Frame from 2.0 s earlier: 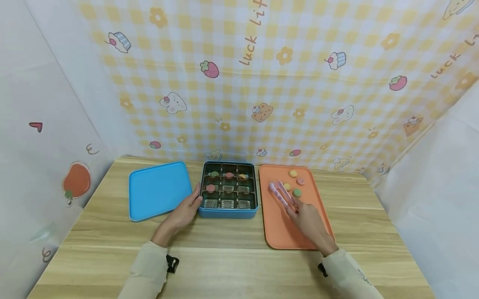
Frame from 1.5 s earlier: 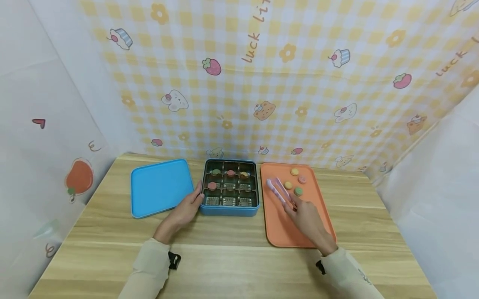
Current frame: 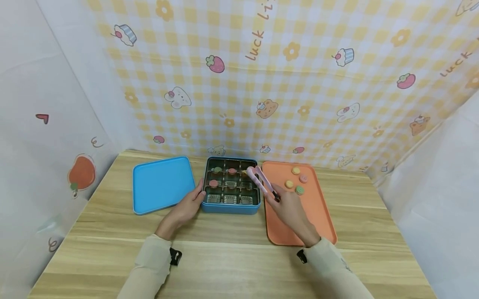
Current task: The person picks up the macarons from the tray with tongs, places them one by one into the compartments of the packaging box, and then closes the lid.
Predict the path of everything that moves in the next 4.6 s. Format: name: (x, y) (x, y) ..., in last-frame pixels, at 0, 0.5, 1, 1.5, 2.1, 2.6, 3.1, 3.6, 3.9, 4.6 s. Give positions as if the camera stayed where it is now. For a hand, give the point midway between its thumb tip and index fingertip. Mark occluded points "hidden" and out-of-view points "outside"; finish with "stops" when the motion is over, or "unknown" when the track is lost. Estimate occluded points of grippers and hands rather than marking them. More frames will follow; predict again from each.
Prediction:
pink tongs: (263, 183) (253, 184) (247, 188) (246, 189) (245, 189) (254, 184) (279, 178) (293, 188) (299, 190) (297, 193)
pink macaron: (254, 171) (244, 174) (237, 178) (236, 180) stops
right hand: (263, 195) (255, 194) (250, 194) (248, 196) (248, 195) (255, 193) (277, 187) (294, 197) (301, 202) (299, 206)

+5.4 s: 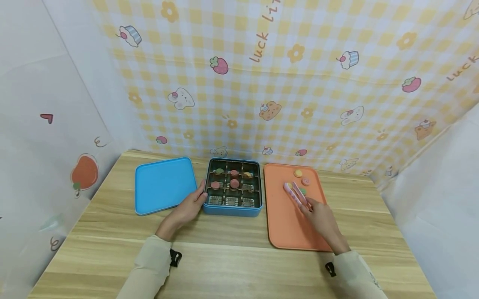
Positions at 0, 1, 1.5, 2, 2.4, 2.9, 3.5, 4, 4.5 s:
pink tongs: (298, 196) (295, 193) (289, 191) (281, 190) (275, 189) (270, 191) (265, 190) stops
yellow macaron: (290, 185) (286, 182) (281, 180) (271, 178) (264, 178) (260, 179) (254, 180) stops
right hand: (301, 209) (298, 207) (290, 201) (282, 201) (276, 201) (271, 201) (266, 201) stops

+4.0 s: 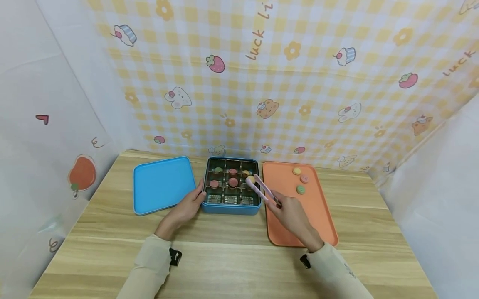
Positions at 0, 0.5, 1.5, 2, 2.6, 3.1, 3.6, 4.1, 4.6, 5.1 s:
pink tongs: (262, 189) (260, 190) (276, 184) (284, 184) (296, 184) (311, 184) (310, 186) (310, 185) (310, 185) (306, 180)
right hand: (264, 201) (263, 198) (277, 196) (287, 197) (298, 196) (313, 195) (313, 199) (313, 197) (313, 199) (309, 195)

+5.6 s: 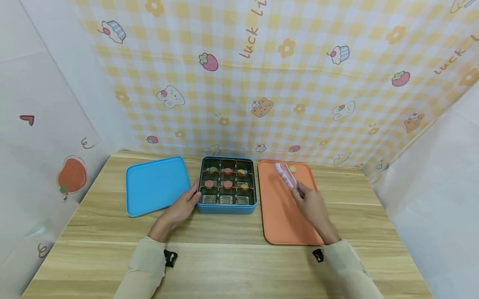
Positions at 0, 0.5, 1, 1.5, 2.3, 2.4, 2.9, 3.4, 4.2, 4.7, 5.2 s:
pink tongs: (288, 178) (272, 179) (255, 183) (242, 190) (231, 199) (230, 198) (226, 201) (225, 201) (226, 201) (244, 180) (273, 173)
pink macaron: (281, 167) (263, 168) (246, 174) (233, 180) (219, 189) (218, 189) (213, 191) (212, 193) (207, 200) stops
right hand: (290, 191) (274, 189) (259, 195) (248, 198) (236, 205) (235, 205) (231, 206) (228, 208) (229, 206) (249, 189) (273, 180)

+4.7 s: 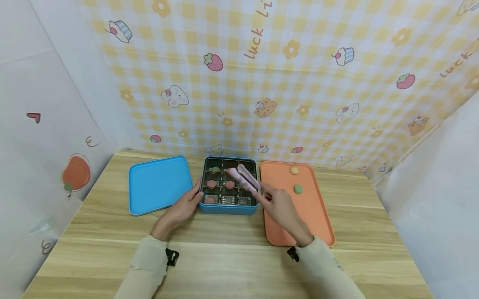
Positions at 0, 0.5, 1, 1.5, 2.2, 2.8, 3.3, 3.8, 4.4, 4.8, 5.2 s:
pink tongs: (247, 180) (276, 174) (294, 173) (303, 177) (302, 179) (297, 179) (291, 180) (285, 181) (278, 183) (273, 189) (268, 193)
yellow macaron: (293, 170) (293, 170) (293, 170) (293, 170) (296, 170) (290, 169) (283, 169) (277, 170) (268, 171) (262, 177) (257, 183)
right hand: (252, 190) (275, 180) (296, 180) (304, 184) (306, 190) (301, 189) (294, 191) (288, 194) (282, 196) (277, 203) (273, 208)

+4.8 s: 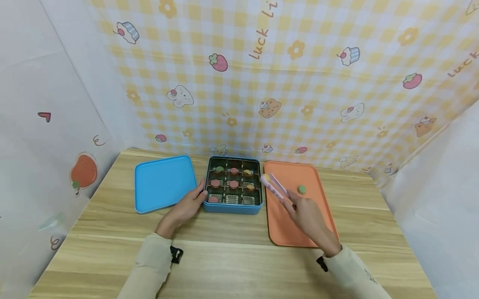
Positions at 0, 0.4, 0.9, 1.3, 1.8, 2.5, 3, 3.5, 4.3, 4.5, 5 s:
pink tongs: (277, 189) (272, 193) (268, 200) (267, 202) (266, 203) (271, 200) (287, 194) (304, 193) (312, 198) stops
yellow macaron: (266, 177) (261, 182) (255, 190) (253, 192) (252, 193) (250, 199) stops
right hand: (281, 203) (277, 208) (273, 208) (271, 209) (270, 210) (274, 208) (292, 203) (307, 206) (316, 207) stops

